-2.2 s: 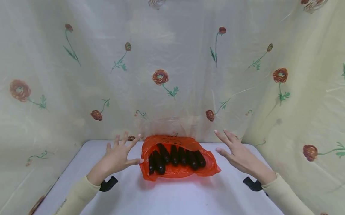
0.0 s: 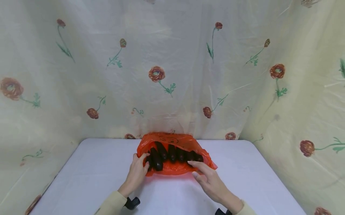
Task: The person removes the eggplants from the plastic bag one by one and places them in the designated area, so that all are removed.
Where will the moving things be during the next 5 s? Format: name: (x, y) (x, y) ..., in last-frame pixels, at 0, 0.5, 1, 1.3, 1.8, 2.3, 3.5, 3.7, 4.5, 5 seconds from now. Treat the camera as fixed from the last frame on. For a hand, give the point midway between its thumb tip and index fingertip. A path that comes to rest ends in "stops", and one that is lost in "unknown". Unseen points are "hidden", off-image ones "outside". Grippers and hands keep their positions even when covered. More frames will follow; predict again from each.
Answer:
left hand: (154, 155) (154, 152) (155, 154) (161, 153) (164, 155) (164, 157) (168, 160) stops
right hand: (192, 163) (194, 161) (195, 155) (195, 152) (195, 150) (193, 150) (197, 146) (197, 146) (197, 144) (198, 148)

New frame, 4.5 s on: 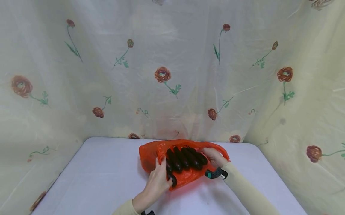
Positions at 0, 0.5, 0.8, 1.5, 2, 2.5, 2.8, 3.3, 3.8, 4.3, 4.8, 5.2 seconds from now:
dark purple eggplant: (200, 157) (200, 157) (202, 161) (202, 160) (202, 161) (203, 162) (203, 164) (202, 166) (198, 171) (197, 172) (190, 178) (190, 180)
left hand: (173, 163) (173, 162) (172, 162) (171, 160) (171, 160) (172, 160) (172, 160) (170, 158) (169, 157) (165, 157) (158, 161) (157, 162)
right hand: (201, 146) (202, 149) (201, 153) (201, 152) (202, 151) (202, 152) (204, 153) (203, 154) (200, 159) (200, 162) (193, 169) (193, 171)

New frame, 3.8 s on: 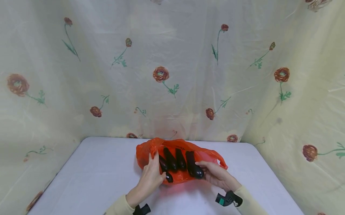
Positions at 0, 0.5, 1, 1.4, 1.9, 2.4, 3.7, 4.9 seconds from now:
orange plastic bag: (178, 161) (177, 161) (173, 164) (173, 165) stops
dark purple eggplant: (196, 170) (194, 171) (188, 176) (188, 178) (194, 175) (208, 158) (230, 154) (226, 163)
left hand: (167, 157) (163, 157) (156, 161) (155, 161) (155, 162) (156, 162) stops
right hand: (197, 158) (198, 162) (191, 168) (191, 170) (196, 168) (211, 153) (231, 149) (229, 160)

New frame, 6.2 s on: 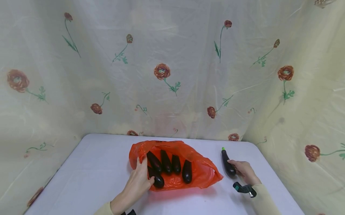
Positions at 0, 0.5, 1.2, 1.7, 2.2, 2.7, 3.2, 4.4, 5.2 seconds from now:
right hand: (231, 159) (232, 158) (234, 158) (233, 158) (235, 157) (237, 153) (239, 148) (219, 141) (204, 148)

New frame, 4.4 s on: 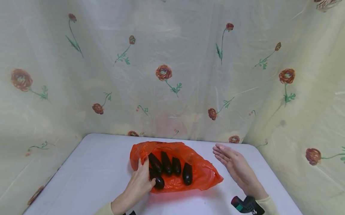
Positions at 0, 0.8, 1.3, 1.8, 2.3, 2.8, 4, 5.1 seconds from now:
left hand: (158, 163) (158, 163) (158, 163) (158, 164) (161, 166) (167, 172) stops
right hand: (219, 143) (205, 150) (192, 158) (190, 161) (191, 159) stops

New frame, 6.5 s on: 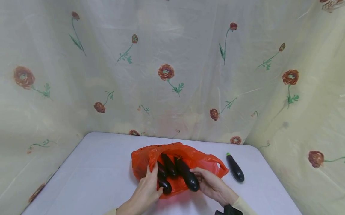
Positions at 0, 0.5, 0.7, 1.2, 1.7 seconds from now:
dark purple eggplant: (188, 176) (192, 176) (197, 172) (203, 169) (217, 161)
right hand: (192, 165) (197, 164) (203, 161) (208, 159) (222, 154)

